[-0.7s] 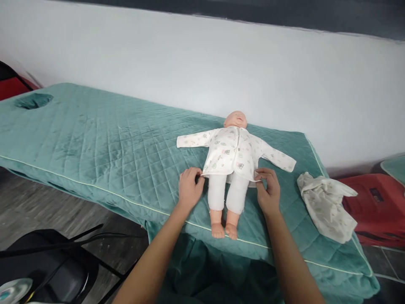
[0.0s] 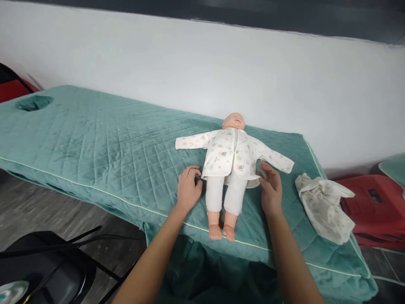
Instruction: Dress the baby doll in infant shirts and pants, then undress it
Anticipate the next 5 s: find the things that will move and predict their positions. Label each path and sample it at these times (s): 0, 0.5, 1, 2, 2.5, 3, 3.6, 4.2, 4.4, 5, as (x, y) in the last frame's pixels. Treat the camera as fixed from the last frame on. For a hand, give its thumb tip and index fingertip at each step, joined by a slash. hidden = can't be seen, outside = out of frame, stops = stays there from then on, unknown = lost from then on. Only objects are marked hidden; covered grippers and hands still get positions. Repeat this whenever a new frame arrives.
baby doll: (230, 165) (230, 164) (235, 155) (232, 153) stops
white patterned infant shirt: (231, 153) (232, 153) (237, 146) (235, 145) (235, 145) (234, 145) stops
left hand: (197, 181)/(202, 176) (213, 148)/(216, 148) (220, 132)/(224, 132) (183, 128)/(187, 126) (181, 129)/(183, 126) (180, 131)/(180, 129) (208, 131)/(211, 127) (224, 139)/(228, 135) (225, 139)/(228, 136) (227, 141)/(230, 136)
right hand: (259, 178)/(262, 170) (258, 155)/(257, 155) (262, 142)/(255, 141) (285, 149)/(284, 146) (291, 150)/(291, 145) (292, 150)/(305, 146) (247, 144)/(247, 138) (243, 130)/(244, 133) (238, 130)/(240, 133) (234, 134)/(238, 124)

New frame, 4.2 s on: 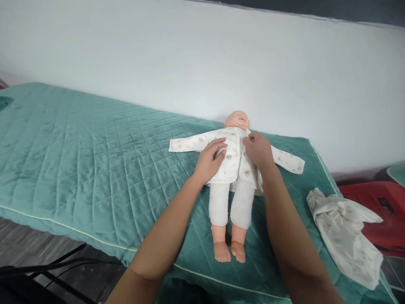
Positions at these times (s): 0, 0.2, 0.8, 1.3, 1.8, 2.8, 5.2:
white patterned infant shirt: (235, 155) (233, 156) (234, 156) (236, 153) (237, 151) (271, 171) (274, 177)
left hand: (224, 152)/(229, 147) (225, 153)/(229, 148) (228, 155)/(231, 149) (236, 191)/(242, 158) (227, 169)/(230, 166) (193, 178)/(199, 173) (190, 201)/(197, 201)
right hand: (246, 140)/(249, 144) (241, 140)/(244, 145) (236, 147)/(240, 132) (238, 159)/(242, 140) (252, 181)/(252, 175) (331, 243)/(341, 233) unknown

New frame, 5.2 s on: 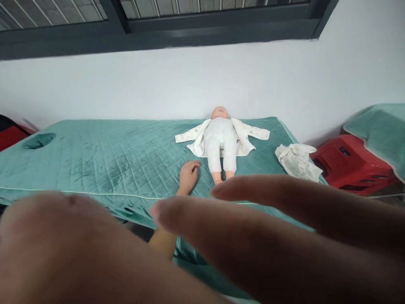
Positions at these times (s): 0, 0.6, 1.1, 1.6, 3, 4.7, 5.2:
white patterned infant pants: (298, 161) (298, 161) (298, 161) (291, 157) hidden (217, 167) (215, 170)
left hand: (195, 168)/(200, 168) (195, 168)/(201, 168) (195, 171)/(201, 171) (207, 170)/(210, 161) unknown

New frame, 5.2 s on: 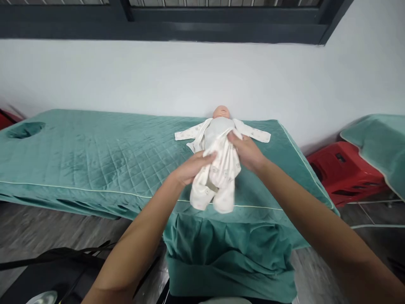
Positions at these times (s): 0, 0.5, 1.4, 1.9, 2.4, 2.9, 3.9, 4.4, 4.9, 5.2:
white patterned infant pants: (216, 171) (214, 170) (224, 189) (227, 180) (225, 167) (220, 164) (218, 161) stops
left hand: (219, 155)/(224, 156) (212, 142)/(219, 141) (228, 177)/(231, 179) (234, 169)/(236, 164) (226, 156)/(228, 147) (217, 152)/(215, 143) (214, 154)/(214, 145) (216, 164)/(219, 155) (211, 147)/(208, 150) (217, 157)/(215, 153)
right hand: (226, 132)/(218, 137) (221, 153)/(219, 154) (232, 186)/(233, 182) unknown

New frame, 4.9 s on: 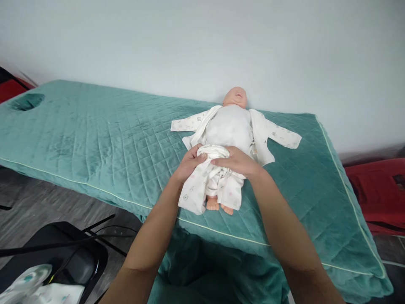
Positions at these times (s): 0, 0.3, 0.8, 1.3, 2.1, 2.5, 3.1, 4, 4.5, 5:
white patterned infant pants: (213, 177) (217, 174) (214, 174) (214, 176) (223, 199) (221, 207) (218, 204) (215, 190) (220, 181) (221, 185)
left hand: (208, 154)/(206, 155) (215, 169)/(216, 160) (207, 153)/(211, 149) (210, 163)/(213, 155) (209, 205)/(215, 200) (206, 227)/(206, 217) (205, 206)/(203, 203) (196, 168)/(200, 164) (201, 156)/(200, 154) (202, 178)/(203, 183)
right hand: (211, 162)/(208, 157) (219, 150)/(218, 147) (211, 162)/(207, 155) (210, 160)/(211, 153) (221, 175)/(221, 175) (223, 187)/(223, 184) (215, 190)/(222, 186) (214, 186)/(215, 177) (217, 163)/(216, 162) (218, 163)/(216, 160)

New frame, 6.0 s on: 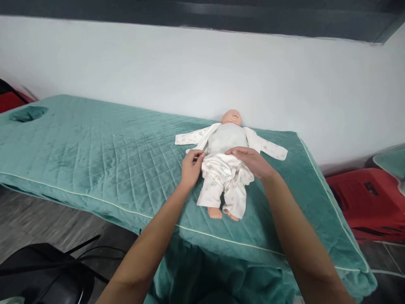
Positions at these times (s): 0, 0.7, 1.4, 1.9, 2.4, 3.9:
left hand: (203, 154)/(205, 154) (220, 166)/(214, 163) (219, 162)/(211, 157) (213, 148)/(204, 156) (224, 158)/(223, 157) (213, 146)/(209, 153)
right hand: (232, 153)/(226, 156) (231, 160)/(228, 158) (231, 161)/(231, 159) (254, 149)/(255, 145) (241, 152)/(242, 151) (244, 158)/(246, 153)

